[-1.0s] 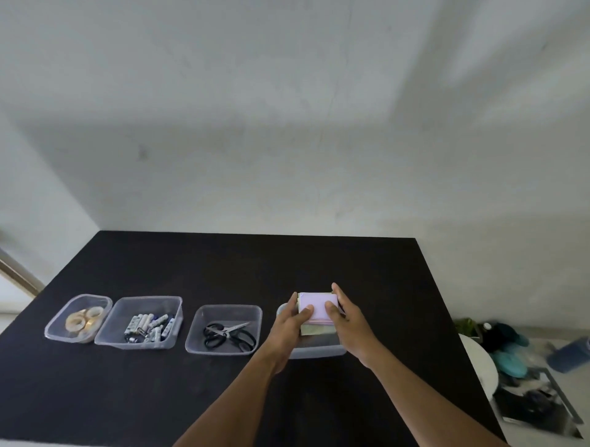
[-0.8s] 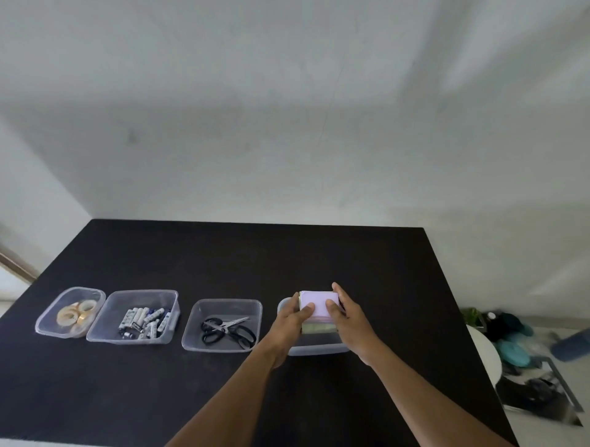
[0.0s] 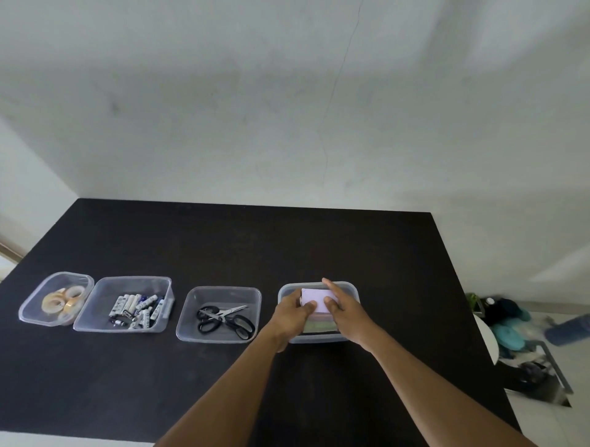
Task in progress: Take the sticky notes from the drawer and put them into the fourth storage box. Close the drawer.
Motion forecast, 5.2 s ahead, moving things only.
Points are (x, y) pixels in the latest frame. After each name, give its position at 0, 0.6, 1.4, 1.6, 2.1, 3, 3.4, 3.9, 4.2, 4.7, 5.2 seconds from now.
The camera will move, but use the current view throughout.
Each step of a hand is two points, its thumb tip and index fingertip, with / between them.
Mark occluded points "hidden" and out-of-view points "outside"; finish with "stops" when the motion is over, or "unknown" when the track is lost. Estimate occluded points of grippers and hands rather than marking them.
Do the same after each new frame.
left hand: (314, 302)/(316, 298) (309, 311)/(297, 286) (311, 336)/(307, 318) (322, 406)/(320, 379) outside outside outside outside outside outside outside
right hand: (327, 297)/(323, 277) (325, 300)/(323, 275) (350, 339)/(344, 322) (373, 412)/(366, 387) outside outside outside outside outside outside outside

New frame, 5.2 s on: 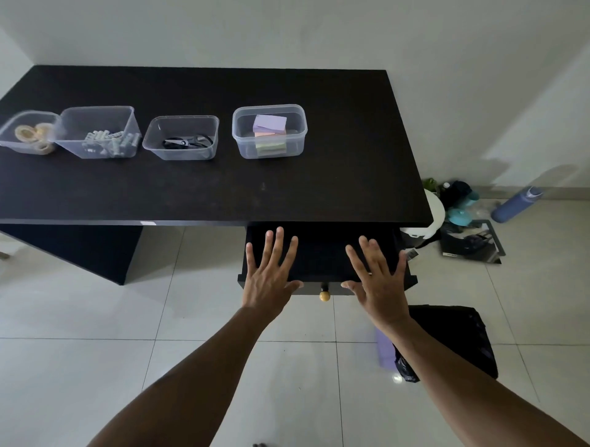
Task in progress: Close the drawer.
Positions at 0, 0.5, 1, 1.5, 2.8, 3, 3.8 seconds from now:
black drawer with wooden knob: (324, 258) (324, 248) (324, 246) (324, 245) stops
left hand: (300, 282)/(290, 238) (303, 249)/(294, 207) (302, 244)/(296, 204) (302, 241)/(296, 204) (298, 230)/(298, 205) (298, 229)/(298, 204) (299, 241)/(298, 198)
right hand: (345, 279)/(352, 246) (343, 251)/(352, 214) (343, 246)/(350, 220) (343, 243)/(349, 221) (343, 226)/(346, 207) (342, 226)/(345, 207) (339, 237)/(344, 204)

